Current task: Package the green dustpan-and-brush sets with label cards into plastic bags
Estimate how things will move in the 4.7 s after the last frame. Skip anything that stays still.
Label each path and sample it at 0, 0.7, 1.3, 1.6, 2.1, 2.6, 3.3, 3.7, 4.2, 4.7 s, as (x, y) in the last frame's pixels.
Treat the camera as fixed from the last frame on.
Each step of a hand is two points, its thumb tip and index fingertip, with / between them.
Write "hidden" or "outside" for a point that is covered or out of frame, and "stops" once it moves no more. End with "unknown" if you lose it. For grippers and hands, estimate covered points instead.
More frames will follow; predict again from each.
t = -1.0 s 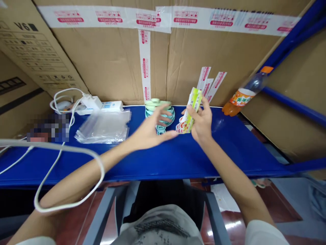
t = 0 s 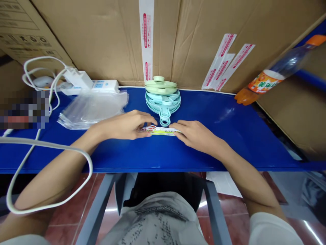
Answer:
stack of yellow-green label cards: (162, 131) (160, 132) (167, 140) (168, 149) hidden (257, 146) (286, 163) (255, 155) stops
green dustpan: (161, 91) (161, 91) (161, 91) (161, 91) (161, 91) (161, 91) (161, 91) (161, 91) (161, 91) (153, 91)
left hand: (151, 133)/(158, 128) (151, 126)/(161, 128) (156, 131)/(163, 129) (158, 138)/(164, 136) (158, 114)/(159, 119) (155, 109)/(155, 114) (156, 110)/(154, 118) (152, 103)/(149, 110) (145, 95)/(146, 104) (123, 113)/(128, 98)
right hand: (175, 132)/(170, 131) (174, 129)/(170, 129) (181, 134)/(178, 132) (174, 139)/(171, 138) (210, 114)/(211, 113) (226, 128)/(228, 126) (237, 135)/(242, 134) (233, 124)/(228, 125) (156, 101)/(159, 84) (159, 96)/(166, 97)

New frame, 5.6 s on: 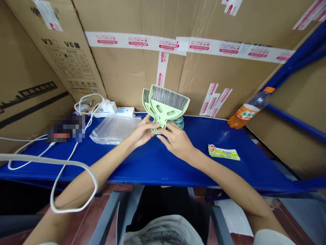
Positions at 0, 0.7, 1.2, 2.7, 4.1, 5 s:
green hand brush: (167, 107) (183, 121) (187, 116) (192, 122) (183, 121) (198, 127)
green dustpan: (168, 112) (183, 124) (186, 120) (189, 119) (181, 119) (171, 107)
green hand brush: (150, 104) (168, 110) (166, 104) (173, 113) (169, 112) (147, 102)
green dustpan: (149, 109) (167, 112) (165, 107) (172, 112) (167, 113) (144, 103)
left hand: (162, 125)/(161, 112) (167, 130)/(170, 119) (167, 128)/(169, 116) (172, 142)/(173, 119) (174, 137)/(171, 120) (154, 121)/(150, 104)
right hand: (156, 136)/(153, 132) (178, 129)/(175, 127) (181, 126)/(179, 123) (166, 144)/(168, 145) (166, 144)/(172, 143) (198, 147)/(198, 150)

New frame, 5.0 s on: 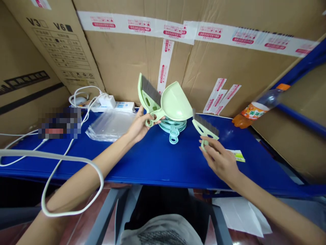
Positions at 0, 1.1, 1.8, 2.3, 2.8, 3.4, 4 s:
green hand brush: (205, 128) hidden (196, 123) stops
green dustpan: (175, 104) (181, 105) (157, 154) (159, 152) (159, 148) stops
green hand brush: (149, 97) (159, 101) (133, 92) (139, 95) (166, 99) (169, 103) (204, 99)
green dustpan: (145, 99) (148, 103) (132, 93) (139, 95) (156, 97) (155, 100) (153, 97)
left hand: (155, 119)/(152, 100) (166, 130)/(158, 104) (132, 96)/(136, 99) (136, 95)/(141, 104) (156, 109)/(158, 110) (156, 109)/(158, 110) (153, 110)/(146, 101)
right hand: (203, 149)/(202, 152) (174, 119)/(173, 118) (169, 174)/(169, 180) (167, 166)/(162, 169) (159, 116)/(156, 109) (149, 133)/(153, 110) (195, 128)/(192, 105)

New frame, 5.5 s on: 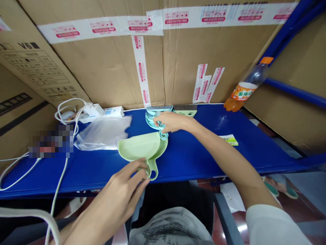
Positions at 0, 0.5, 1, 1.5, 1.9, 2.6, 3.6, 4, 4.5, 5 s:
green dustpan: (140, 148) (145, 146) (150, 146) (151, 140) (150, 144) stops
light blue hand brush: (159, 112) (159, 112) (159, 111) (158, 110) (156, 110) (128, 95) (189, 89) (184, 111) stops
light blue dustpan: (157, 115) (157, 115) (157, 114) (157, 113) (156, 113) (130, 100) (131, 120) (132, 126) (151, 138) (151, 137)
left hand: (148, 176)/(151, 182) (150, 178)/(153, 188) (158, 185)/(152, 178) (153, 167)/(153, 172) (137, 105)/(135, 110) (115, 89)/(138, 90) unknown
right hand: (164, 132)/(158, 128) (165, 129)/(158, 122) (163, 129)/(155, 111) (157, 126)/(162, 123) (158, 107)/(159, 110) (142, 113)/(139, 109) (184, 113)/(186, 99) (176, 123)/(182, 114) (180, 121)/(182, 114) (168, 111)/(167, 109)

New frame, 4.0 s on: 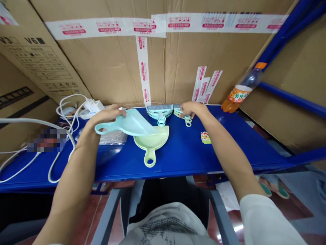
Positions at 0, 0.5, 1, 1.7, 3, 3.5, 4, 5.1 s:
light blue dustpan: (132, 123) (150, 135) (151, 135) (155, 136) (150, 140) stops
light blue hand brush: (160, 110) (160, 110) (160, 110) (160, 111) (184, 87) (182, 109) hidden (183, 108)
light blue dustpan: (160, 114) (160, 114) (160, 114) (160, 114) (134, 98) (140, 110) (147, 118) (152, 136)
left hand: (127, 116)/(131, 110) (139, 132)/(137, 132) (147, 129)/(149, 123) (149, 159)/(156, 152) (133, 102)/(131, 105) (133, 107)/(126, 98) (141, 115)/(139, 110) (146, 135)/(151, 129)
right hand: (176, 121)/(181, 114) (179, 120)/(182, 114) (168, 110)/(167, 108) (157, 126)/(156, 113) (180, 111)/(181, 94) (181, 119)/(182, 109) (159, 120)/(160, 120) (153, 119)/(157, 118)

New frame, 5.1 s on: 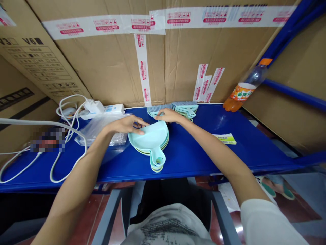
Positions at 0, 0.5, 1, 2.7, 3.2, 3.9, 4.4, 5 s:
light blue dustpan: (150, 137) (148, 138) (141, 140) stops
light blue hand brush: (158, 110) (156, 104) (152, 82) (187, 89) (182, 105) stops
light blue dustpan: (156, 114) (155, 107) (150, 84) (145, 105) (148, 113) (152, 122) (152, 127) (148, 137)
left hand: (145, 135)/(151, 129) (144, 136)/(150, 131) (147, 122)/(151, 120) (142, 107)/(141, 107) (145, 119)/(138, 100) (145, 120)/(147, 108) (143, 120)/(144, 119) (146, 130)/(146, 132)
right hand: (153, 119)/(157, 117) (156, 106)/(156, 105) (157, 90)/(155, 84) (193, 110)/(186, 94) (190, 116)/(186, 106) (149, 160)/(146, 152) (153, 163)/(157, 159) (160, 172)/(162, 165)

